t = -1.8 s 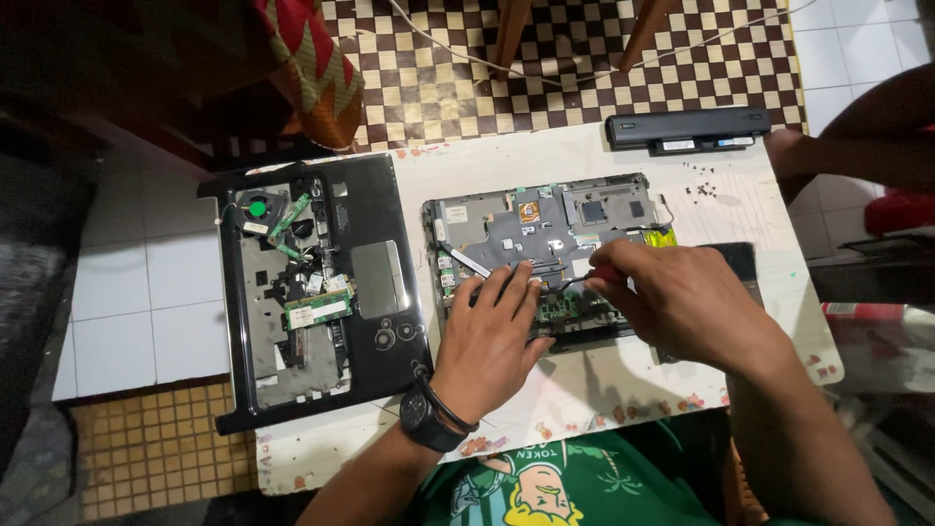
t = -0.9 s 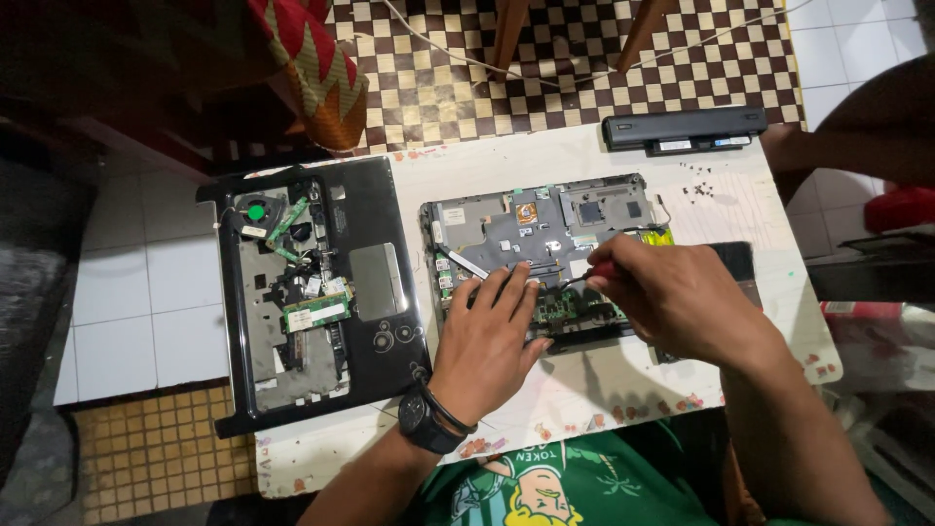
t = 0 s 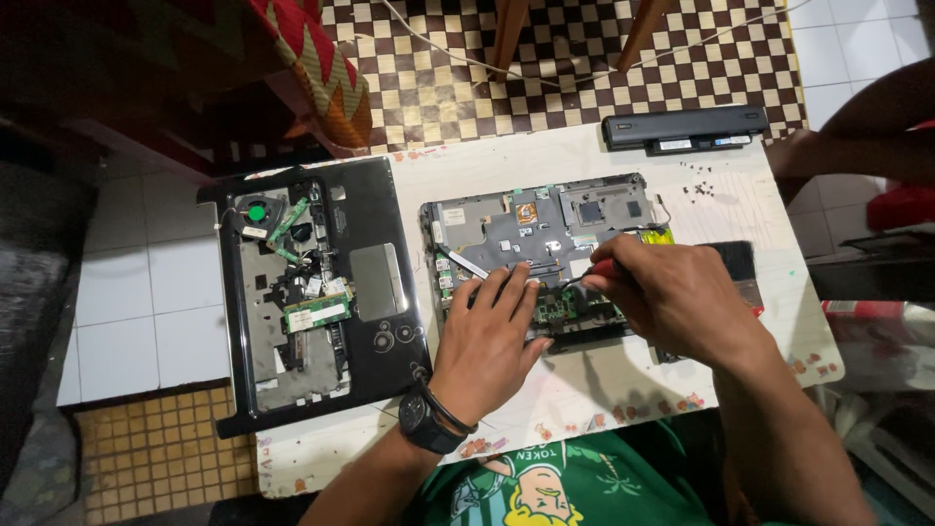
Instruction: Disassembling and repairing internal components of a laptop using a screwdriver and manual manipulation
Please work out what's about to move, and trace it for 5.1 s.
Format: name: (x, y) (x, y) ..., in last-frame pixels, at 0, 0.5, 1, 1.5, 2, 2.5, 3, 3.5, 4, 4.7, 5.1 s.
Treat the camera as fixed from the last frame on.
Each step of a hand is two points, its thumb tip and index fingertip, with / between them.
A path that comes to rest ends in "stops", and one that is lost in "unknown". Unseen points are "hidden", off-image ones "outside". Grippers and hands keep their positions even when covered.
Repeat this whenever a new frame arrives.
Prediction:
red-handled screwdriver: (598, 270) (702, 241) (789, 198) (777, 203) (759, 243) (698, 287) (634, 310) (632, 307) (635, 305) (655, 320) (649, 337)
left hand: (548, 340)/(536, 285) (549, 340)/(534, 283) (548, 340)/(535, 283) (548, 339)/(535, 282) (547, 338)/(533, 284) (552, 326)/(537, 285) (561, 324)/(549, 305) (556, 317)/(550, 303) (550, 313)/(545, 304) (560, 329)/(560, 317) (559, 335)/(563, 326)
right hand: (599, 281)/(592, 264) (694, 258)/(690, 234) (807, 191)/(805, 190) (792, 196)/(789, 196) (790, 244)/(782, 232) (735, 296)/(718, 274) (675, 313)/(654, 296) (673, 309)/(650, 292) (677, 306)/(650, 289) (691, 323)/(670, 305) (682, 350)/(665, 326)

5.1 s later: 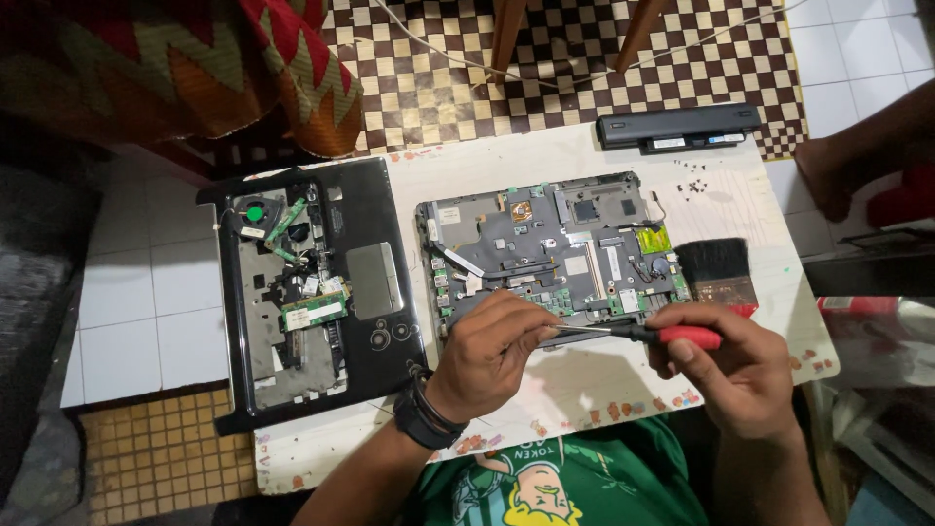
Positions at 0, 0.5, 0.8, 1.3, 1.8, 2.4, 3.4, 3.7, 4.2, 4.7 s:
red-handled screwdriver: (643, 333) (666, 309) (645, 292) (581, 283) (549, 270) (529, 260) (521, 270) (521, 273) (520, 274) (527, 269)
left hand: (553, 331)/(557, 323) (468, 283)/(482, 247) (452, 310)/(466, 256) (427, 299)/(462, 240) (425, 284)/(450, 230) (444, 264)/(450, 229) (439, 250)/(445, 227) stops
right hand: (675, 346)/(659, 323) (706, 322)/(683, 296) (673, 297)/(664, 270) (591, 290)/(594, 269) (560, 277)/(556, 257) (542, 256)/(537, 238) (541, 264)/(535, 252) (544, 265)/(536, 253) (544, 267)/(536, 255) (549, 262)/(543, 251)

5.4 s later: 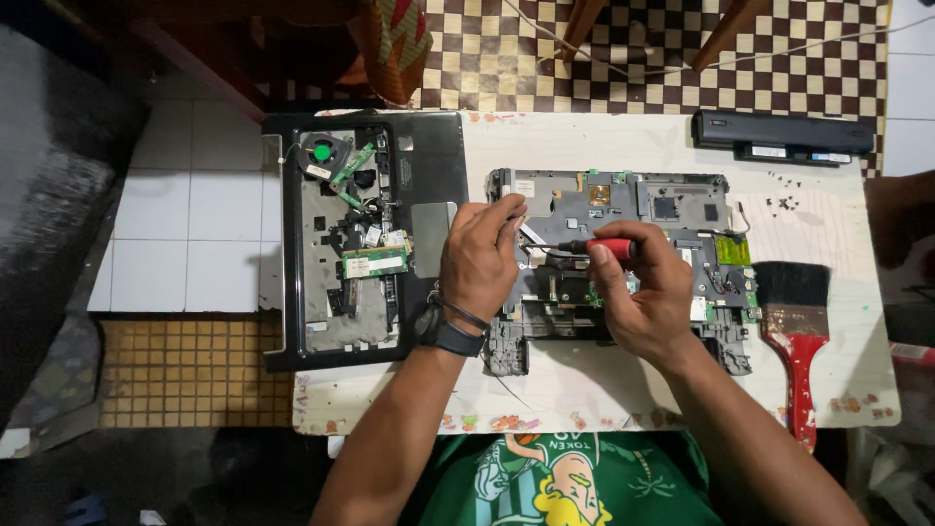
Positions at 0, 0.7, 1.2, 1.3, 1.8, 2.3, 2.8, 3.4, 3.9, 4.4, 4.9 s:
red-handled screwdriver: (584, 248) (558, 242) (543, 231) (544, 227) (532, 235) (539, 235) (544, 231) (546, 232) (539, 230) (540, 236) (536, 244)
left hand: (516, 222)/(522, 198) (514, 222)/(520, 199) (509, 219)/(525, 202) (507, 222)/(528, 209) (527, 249)/(524, 258) (525, 249)/(536, 231) (534, 249)/(535, 221) (538, 254)/(545, 232) (531, 252)/(535, 233) (524, 251)/(529, 245) (524, 252)/(532, 252)
right hand: (599, 248)/(599, 232) (564, 244)/(551, 211) (545, 228)/(560, 225) (550, 221)/(568, 230) (550, 229)/(553, 228) (538, 253)/(554, 245) (540, 240)/(550, 228) (545, 237)/(555, 231) (539, 242)/(542, 230) (533, 252)/(553, 236) (547, 253)/(560, 247)

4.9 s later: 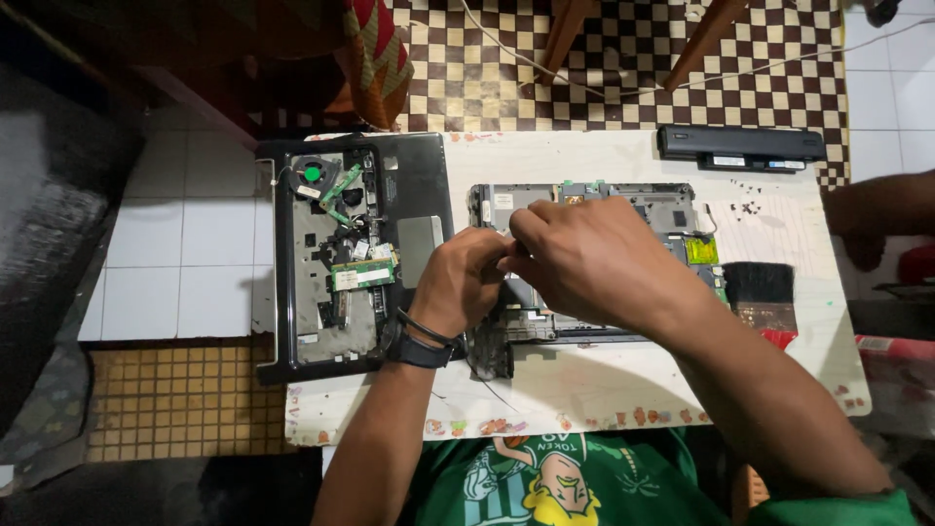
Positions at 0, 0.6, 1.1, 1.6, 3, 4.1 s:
right hand: (524, 256)/(536, 250) (517, 254)/(520, 258) (519, 244)/(524, 248) (512, 256)/(523, 253) (517, 263)/(516, 247) (516, 265)/(516, 250)

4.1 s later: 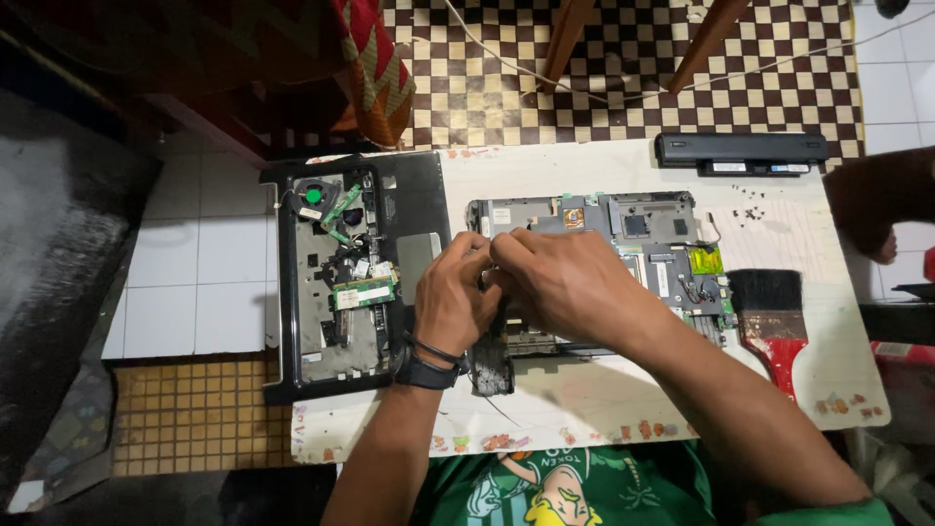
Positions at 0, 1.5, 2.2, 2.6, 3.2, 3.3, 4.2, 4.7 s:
red-handled screwdriver: (492, 266) (490, 262) (493, 264) (505, 264) (747, 244) (790, 246) (724, 267) (747, 268)
left hand: (498, 282)/(493, 280) (498, 281)/(491, 282) (503, 276)/(495, 275) (517, 289)/(497, 272) (533, 295)/(508, 258) (534, 295)/(512, 252) (541, 329)/(543, 269) (543, 331)/(540, 270)
right hand: (511, 280)/(509, 266) (508, 275)/(505, 262) (515, 274)/(503, 258) (519, 267)/(519, 260) (750, 248)/(751, 232) (795, 243)/(807, 239) (727, 279)/(723, 252) (755, 282)/(770, 248)

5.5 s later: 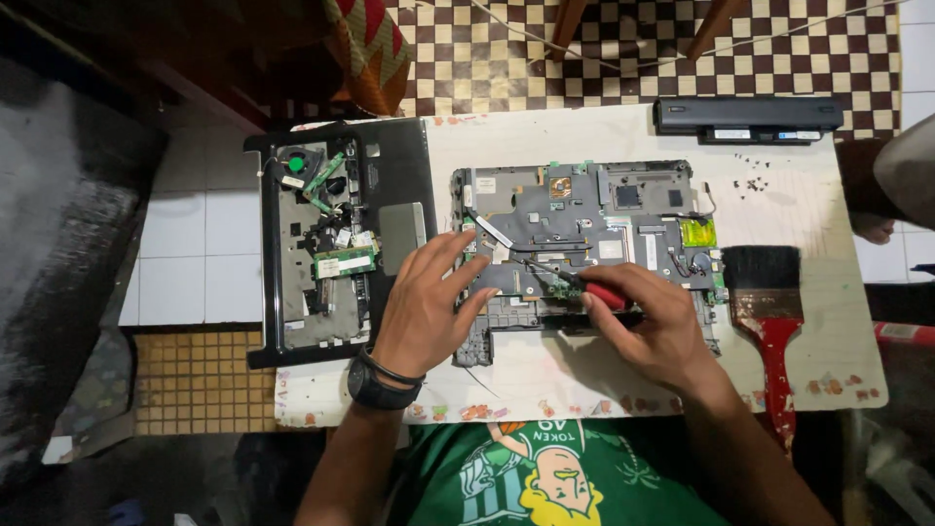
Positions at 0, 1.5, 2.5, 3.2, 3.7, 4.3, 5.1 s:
red-handled screwdriver: (583, 283) (613, 308) (652, 288) (844, 212) (824, 204) (830, 202) (808, 234)
left hand: (491, 295)/(489, 261) (488, 291)/(482, 262) (327, 262)/(330, 251) (492, 317)/(478, 286) stops
right hand: (585, 297)/(576, 278) (628, 326)/(619, 298) (670, 291)/(666, 276) (869, 210)/(867, 206) (835, 194)/(837, 196) (840, 192)/(844, 193) (826, 234)/(827, 222)

